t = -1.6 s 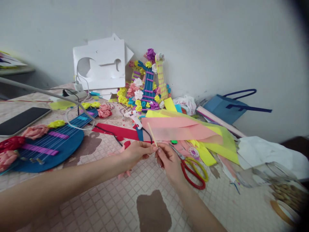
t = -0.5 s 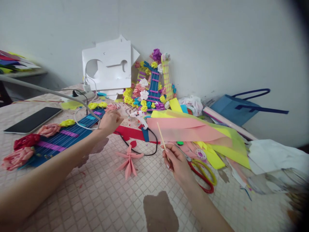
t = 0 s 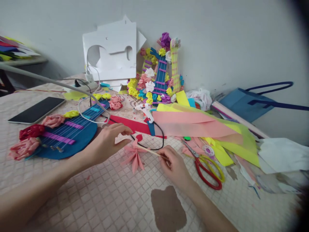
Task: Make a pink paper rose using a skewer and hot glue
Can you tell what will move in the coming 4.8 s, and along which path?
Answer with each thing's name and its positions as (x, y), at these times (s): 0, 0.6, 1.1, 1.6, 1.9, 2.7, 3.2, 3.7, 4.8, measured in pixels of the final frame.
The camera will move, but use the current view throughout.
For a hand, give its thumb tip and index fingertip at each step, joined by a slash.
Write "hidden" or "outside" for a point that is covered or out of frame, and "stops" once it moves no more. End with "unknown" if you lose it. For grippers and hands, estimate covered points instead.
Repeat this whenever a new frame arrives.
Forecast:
wooden skewer: (151, 151) (138, 154) (140, 151) (139, 150) (163, 136) (137, 153) (135, 163) (139, 165) (138, 168)
left hand: (129, 139)/(132, 134) (130, 161)/(133, 157) (130, 159)/(131, 159) (130, 158)/(131, 159) (130, 158)/(129, 159) (131, 156)/(133, 158) (126, 161)/(133, 160) (133, 169)/(137, 169) (135, 169)/(139, 169)
right hand: (161, 158)/(157, 158) (144, 163)/(143, 162) (143, 160)/(140, 155) (143, 154)/(141, 154) (162, 143)/(162, 146) (146, 160)/(142, 160) (143, 166)/(142, 165) (143, 168)/(142, 165) (141, 169)/(143, 169)

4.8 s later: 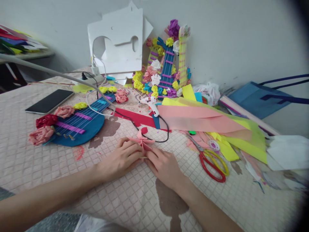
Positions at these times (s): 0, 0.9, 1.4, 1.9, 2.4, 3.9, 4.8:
wooden skewer: (144, 157) (144, 155) (143, 155) (143, 155) (142, 153) (143, 149) (141, 148)
pink folded paper flower: (142, 143) (142, 142) (142, 141) (141, 141) (142, 139) (141, 137) (140, 137)
left hand: (141, 158)/(145, 159) (142, 157)/(144, 156) (141, 156)/(143, 156) (140, 155)/(143, 156) (140, 154)/(143, 153) (138, 149)/(139, 152) (138, 149)/(141, 150)
right hand: (147, 158)/(148, 159) (148, 156)/(147, 157) (148, 156)/(146, 156) (148, 154)/(147, 155) (147, 154)/(147, 155) (148, 153)/(147, 150) (145, 149)/(142, 150)

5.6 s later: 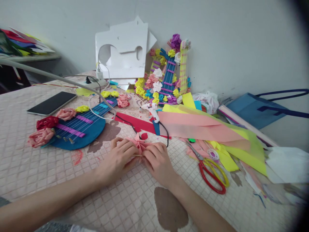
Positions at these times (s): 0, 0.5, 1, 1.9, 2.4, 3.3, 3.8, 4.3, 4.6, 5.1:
wooden skewer: (140, 155) (139, 159) (140, 160) (139, 157) (138, 157) (138, 158) (138, 157) (137, 156) (136, 160) (136, 162)
pink folded paper flower: (140, 144) (140, 146) (139, 146) (139, 149) (138, 151) (138, 153) (138, 153) (136, 156) (136, 158) (135, 160)
left hand: (138, 156)/(138, 157) (137, 156)/(136, 159) (138, 158)/(139, 159) (136, 157)/(136, 161) (136, 156)/(136, 160) (136, 158)/(136, 160) (135, 157)/(134, 161) (133, 155)/(132, 158) (132, 160)/(132, 162) (133, 162)/(134, 165)
right hand: (143, 157)/(143, 159) (142, 158)/(142, 158) (141, 159)/(140, 159) (142, 158)/(142, 160) (143, 157)/(142, 160) (143, 158)/(142, 159) (139, 166)/(141, 169) (140, 166)/(141, 167) (141, 162)/(140, 161) (140, 163)/(139, 165)

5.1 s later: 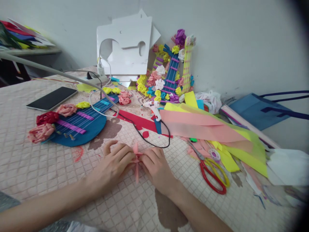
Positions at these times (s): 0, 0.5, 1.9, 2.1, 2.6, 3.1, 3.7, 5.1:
wooden skewer: (138, 161) (138, 162) (170, 160) (183, 141) (180, 143) (176, 138) stops
pink folded paper flower: (137, 158) (136, 159) (136, 157) (134, 156) (132, 156) (130, 155) (130, 152) (130, 158)
white hot glue gun: (154, 108) (154, 108) (154, 108) (154, 108) (154, 108) (154, 105) (165, 153) (172, 147)
small light blue paper scrap: hidden hidden hidden hidden hidden hidden (142, 160) (147, 152)
left hand: (135, 160)/(135, 163) (135, 162)/(135, 164) (132, 157)/(133, 161) (130, 157)/(131, 160) (127, 157)/(131, 159) (124, 157)/(129, 162) (123, 155)/(128, 161) (137, 137)/(138, 142)
right hand: (141, 161)/(140, 163) (141, 163)/(139, 163) (189, 168)/(187, 172) (190, 156)/(189, 159) (175, 136)/(177, 137) (153, 113)/(155, 115) (167, 167)/(169, 165) (172, 162)/(167, 154)

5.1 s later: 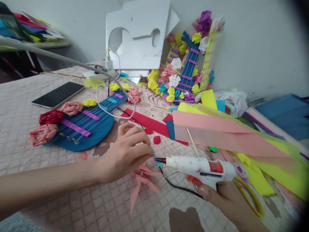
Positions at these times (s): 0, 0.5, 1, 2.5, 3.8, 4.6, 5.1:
pink folded paper flower: (141, 179) (141, 179) (141, 179) (143, 176) (139, 172) stops
white hot glue gun: (200, 169) (208, 167) hidden (198, 171) (177, 183) (182, 180) (178, 179)
small light blue paper scrap: (158, 162) (165, 156) (158, 139) (158, 134) stops
left hand: (150, 148)/(152, 155) (157, 153)/(162, 151) (155, 134)/(156, 139) (134, 174)/(139, 173) (136, 180)/(140, 181) (135, 177)/(141, 178) (137, 175)/(140, 176)
right hand: (195, 185)/(186, 170) (201, 182)/(204, 193) unknown

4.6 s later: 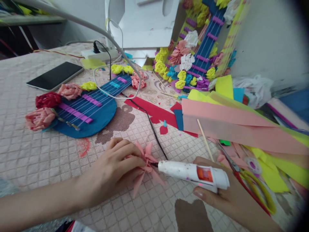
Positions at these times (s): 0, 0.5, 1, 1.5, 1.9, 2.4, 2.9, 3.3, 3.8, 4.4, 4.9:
wooden skewer: (206, 142) (206, 142) (206, 142) (206, 142) (206, 142) (206, 142) (206, 142) (206, 142) (206, 142) (206, 142) (213, 148)
pink folded paper flower: (146, 163) (147, 163) (148, 163) (149, 162) (150, 163) (149, 163) (148, 163) (148, 164) (149, 163) (200, 143) (202, 131)
white hot glue gun: (193, 175) (188, 173) (199, 180) (203, 172) (187, 101) (174, 97) stops
left hand: (140, 168)/(146, 169) (142, 166)/(145, 167) (143, 163)/(144, 166) (140, 160)/(143, 160) (140, 161)/(141, 162) (141, 162)/(141, 161) (142, 162)/(142, 163) (142, 165)/(146, 166) (139, 163)/(148, 167) (180, 140)/(184, 144) (183, 134)/(185, 134)
right hand: (191, 186)/(204, 190) (186, 184)/(200, 188) (199, 195)/(207, 195) (203, 188)/(199, 179) (186, 111)/(183, 110) (175, 104)/(177, 100) (161, 175)/(152, 168) (159, 172)/(146, 166) (174, 170)/(167, 162) (193, 170)/(192, 173) (216, 162)/(218, 176)

